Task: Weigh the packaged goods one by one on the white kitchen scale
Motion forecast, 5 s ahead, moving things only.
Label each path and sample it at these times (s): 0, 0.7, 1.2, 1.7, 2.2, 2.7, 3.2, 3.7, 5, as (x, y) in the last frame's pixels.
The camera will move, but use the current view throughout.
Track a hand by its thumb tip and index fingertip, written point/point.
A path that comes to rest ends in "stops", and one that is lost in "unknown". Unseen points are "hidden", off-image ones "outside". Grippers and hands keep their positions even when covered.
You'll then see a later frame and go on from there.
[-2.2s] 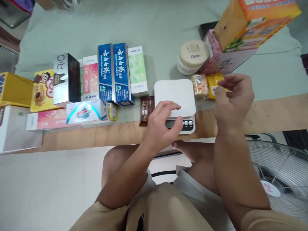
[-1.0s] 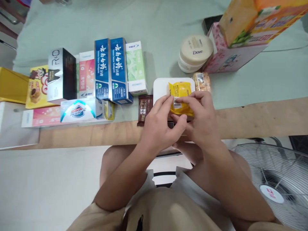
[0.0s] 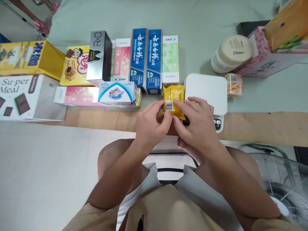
clear-wrapped pastry packet: (234, 85) (234, 85) (237, 92) (217, 93) (210, 98) (162, 105) (154, 110) (154, 104) (154, 104)
orange box: (290, 27) (290, 27) (290, 27) (290, 27) (290, 27) hidden hidden hidden (298, 23)
left hand: (167, 110)/(168, 103) (169, 107)/(169, 100) (212, 112)/(218, 109) (211, 112)/(213, 108) (205, 115)/(204, 101) (157, 117)/(156, 105) (153, 119)/(152, 113) (167, 122)/(171, 114) outside
right hand: (174, 115)/(171, 103) (235, 91)/(233, 84) (228, 99)/(229, 93) (213, 102)/(217, 94) (211, 103)/(212, 95) (170, 129)/(163, 111) (168, 126)/(158, 119) (215, 104)/(209, 99) outside

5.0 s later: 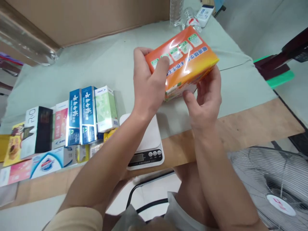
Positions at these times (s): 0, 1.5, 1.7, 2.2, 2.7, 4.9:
orange box: (182, 63) (131, 139) (68, 148) (40, 131) (54, 125) (54, 120)
pink box: (184, 82) (184, 82) (184, 82) (184, 82) (184, 82) (134, 125)
left hand: (163, 59)/(153, 61) (80, 193)/(111, 141) outside/(45, 150) outside/(9, 143) (37, 156)/(37, 150) (112, 189)/(106, 146)
right hand: (183, 92)/(204, 61) (139, 156)/(147, 120) (99, 159)/(74, 132) (64, 136)/(54, 116) (57, 136)/(51, 117) (155, 144)/(157, 122)

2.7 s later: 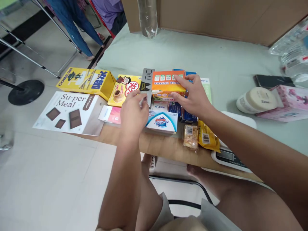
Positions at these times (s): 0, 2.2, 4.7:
pink box: (288, 104) (288, 120) hidden
left hand: (147, 103)/(150, 99) (299, 165)/(279, 126) (232, 120)/(218, 99)
right hand: (170, 96)/(172, 78) (281, 145)/outside unknown

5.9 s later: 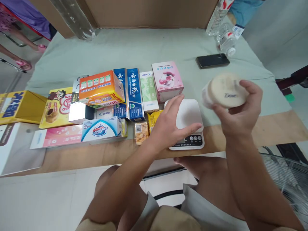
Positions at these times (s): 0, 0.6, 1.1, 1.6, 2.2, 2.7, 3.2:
cream Dove jar: (225, 92) (192, 114) (193, 115) (128, 165) (95, 160) (92, 155) (92, 155)
left hand: (200, 125)/(186, 97) (196, 131)/(183, 101) (190, 129)/(186, 102) (139, 183)/(115, 149) (100, 180)/(85, 155) outside/(88, 221) (170, 128)/(165, 115)
right hand: (206, 107)/(232, 84) (194, 129)/(215, 100) (186, 131)/(203, 103) (134, 179)/(133, 151) (107, 172)/(105, 155) (127, 168)/(125, 165) (182, 104)/(185, 90)

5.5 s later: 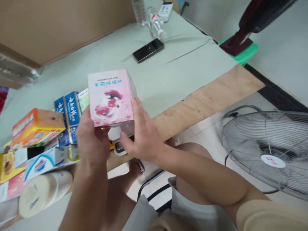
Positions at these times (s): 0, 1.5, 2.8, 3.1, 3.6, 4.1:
pink box: (112, 98) (252, 46) hidden hidden hidden hidden
right hand: (123, 130)/(132, 96) (220, 71)/(237, 56) outside (8, 183)/outside outside unknown

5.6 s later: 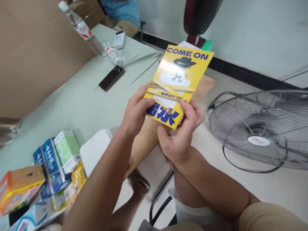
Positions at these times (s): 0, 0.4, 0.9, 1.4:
pink box: (188, 45) (188, 45) (186, 52) (185, 54)
yellow COME ON box: (177, 85) (217, 65) (217, 63) (220, 63)
left hand: (162, 93)/(170, 83) (192, 66)/(193, 59) (192, 68)/(185, 53) (191, 74)/(185, 54)
right hand: (163, 126)/(178, 103) (191, 101)/(205, 79) (189, 97)/(201, 79) (188, 99)/(203, 78)

